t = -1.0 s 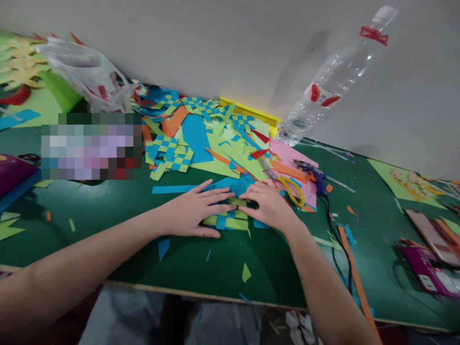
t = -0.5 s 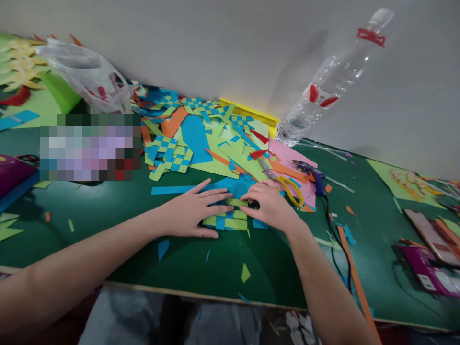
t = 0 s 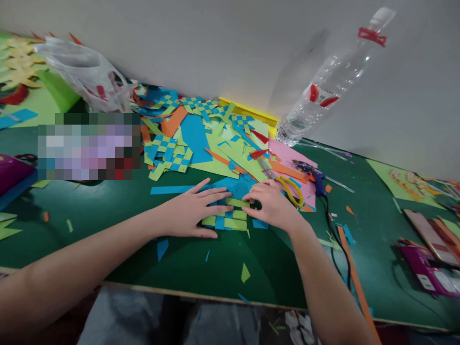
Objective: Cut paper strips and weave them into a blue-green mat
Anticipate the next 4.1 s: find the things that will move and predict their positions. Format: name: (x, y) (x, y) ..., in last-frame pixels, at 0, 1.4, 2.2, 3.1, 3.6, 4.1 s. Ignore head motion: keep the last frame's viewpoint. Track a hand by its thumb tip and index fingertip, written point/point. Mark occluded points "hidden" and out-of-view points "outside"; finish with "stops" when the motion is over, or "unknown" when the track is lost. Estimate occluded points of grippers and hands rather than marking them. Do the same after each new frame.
left hand: (217, 236)/(233, 211) (212, 195)/(222, 184) (221, 199)/(226, 179) (218, 240)/(230, 199) (219, 229)/(228, 201) (220, 227)/(227, 203)
right hand: (243, 208)/(245, 205) (232, 218)/(243, 210) (232, 218)/(242, 211) (235, 242)/(236, 203) (236, 236)/(239, 206) (234, 233)/(246, 212)

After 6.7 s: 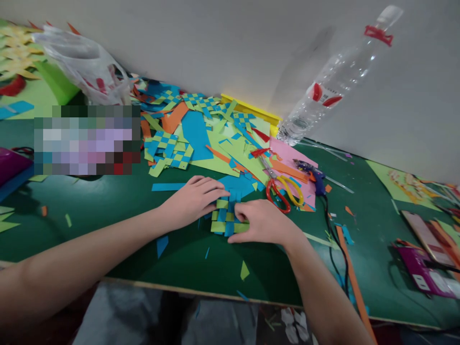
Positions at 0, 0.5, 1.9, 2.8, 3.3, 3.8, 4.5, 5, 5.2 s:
small blue-green woven paper mat: (230, 216) (231, 215) (232, 214) (237, 217) (235, 187) (228, 194) (229, 200) stops
left hand: (216, 202)/(228, 197) (213, 200)/(228, 198) (219, 207)/(232, 202) (230, 212)/(237, 211) (226, 192)/(223, 195) (229, 191)/(228, 196) (219, 211)/(225, 179) (216, 214)/(227, 182) (216, 213)/(228, 184)
right hand: (230, 242)/(244, 222) (234, 232)/(247, 223) (230, 237)/(245, 224) (241, 209)/(255, 217) (276, 171)/(246, 177) (241, 189)/(240, 187) (240, 207)/(240, 177) (240, 219)/(235, 185) (239, 216)/(235, 185)

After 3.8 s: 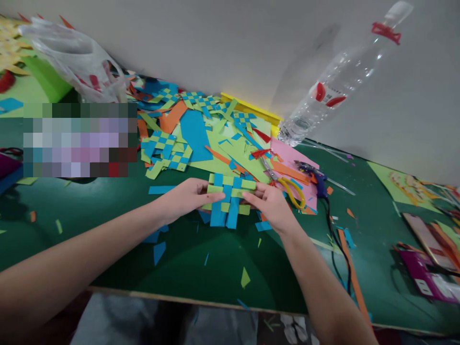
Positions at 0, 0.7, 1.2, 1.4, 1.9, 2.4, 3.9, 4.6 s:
small blue-green woven paper mat: (229, 198) (230, 205) stops
left hand: (230, 196)/(228, 200) (219, 216)/(225, 182) (215, 219)/(227, 185) (216, 218)/(228, 187) (215, 216)/(225, 195) (214, 212)/(225, 201) (215, 213)/(220, 191) (215, 205)/(218, 192)
right hand: (242, 193)/(240, 191) (241, 212)/(241, 180) (241, 225)/(236, 189) (240, 221)/(236, 189) (243, 218)/(239, 199) (241, 218)/(239, 203) (243, 208)/(243, 200) (242, 208)/(241, 201)

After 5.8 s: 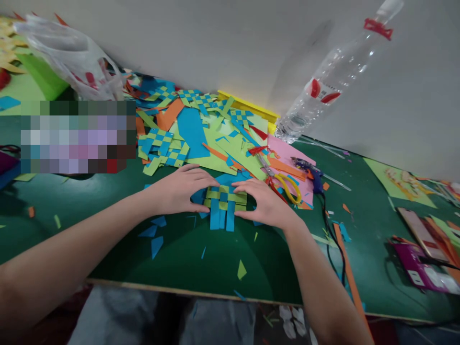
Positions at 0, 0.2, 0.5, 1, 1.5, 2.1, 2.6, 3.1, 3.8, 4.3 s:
small blue-green woven paper mat: (224, 203) (224, 203) (224, 202) (226, 201) (228, 199) (229, 187) (233, 185) (226, 199) (223, 195) (223, 187)
left hand: (211, 210)/(218, 188) (211, 208)/(219, 189) (211, 207)/(219, 190) (213, 203)/(218, 190) (214, 199)/(218, 191) (209, 184)/(220, 176) (219, 196)/(222, 186) (220, 200)/(207, 203) (218, 192)/(207, 192) (217, 186)/(210, 188)
right hand: (236, 214)/(232, 195) (236, 212)/(233, 195) (236, 210)/(233, 196) (237, 212)/(233, 195) (238, 212)/(230, 197) (242, 192)/(236, 190) (240, 190)/(242, 196) (234, 197)/(235, 199) (230, 204)/(235, 201) unknown

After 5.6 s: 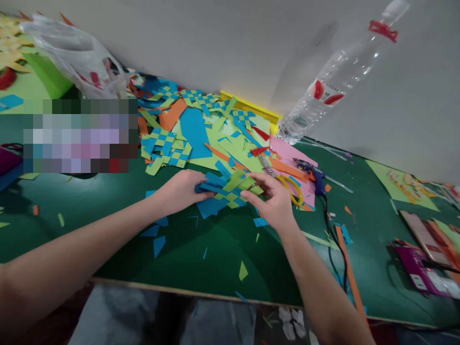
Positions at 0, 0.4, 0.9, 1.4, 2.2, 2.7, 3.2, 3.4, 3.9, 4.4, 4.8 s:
small blue-green woven paper mat: (227, 187) (226, 186) (227, 185) (226, 183) (227, 182) (229, 175) (227, 179) (227, 181) (226, 184) (224, 190) (223, 191)
left hand: (214, 194)/(212, 192) (212, 195)/(207, 192) (212, 195)/(206, 195) (212, 193)/(209, 191) (211, 190)/(207, 190) (208, 171)/(206, 163) (209, 171)/(207, 167) (209, 172)/(207, 168) (208, 171)/(206, 166) (211, 171)/(211, 170) (221, 190)/(219, 184)
right hand: (241, 193)/(245, 178) (235, 202)/(238, 184) (231, 204)/(238, 202) (235, 201)/(238, 198) (250, 184)/(250, 183) (245, 188)/(247, 186) (244, 189)/(245, 180) (245, 188)/(244, 185) (245, 190)/(241, 187) (243, 188)/(240, 188) (236, 195)/(233, 194)

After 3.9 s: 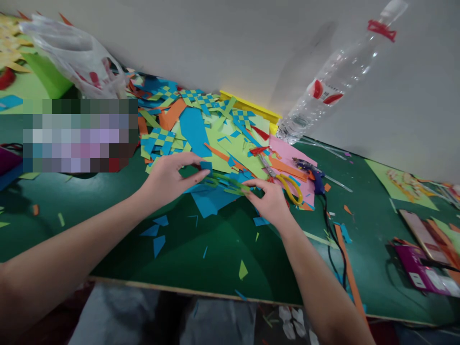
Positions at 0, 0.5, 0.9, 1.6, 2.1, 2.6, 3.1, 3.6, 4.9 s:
small blue-green woven paper mat: (225, 183) (224, 189) (222, 191) (220, 194) (220, 194) (218, 195) (217, 197) (215, 198) (226, 180)
left hand: (208, 171)/(206, 166) (210, 171)/(210, 170) (221, 189)/(218, 184) (218, 186)/(218, 184) (218, 187)/(218, 185) (221, 189)/(222, 176) (220, 191)/(206, 193) (219, 188)/(207, 191) (213, 175)/(209, 176)
right hand: (244, 189)/(240, 186) (243, 188)/(240, 187) (236, 194)/(232, 193) (233, 200)/(230, 189) (234, 198)/(228, 198) (238, 195)/(232, 194) (235, 198)/(229, 196) (233, 201)/(231, 193) (243, 185)/(247, 189)

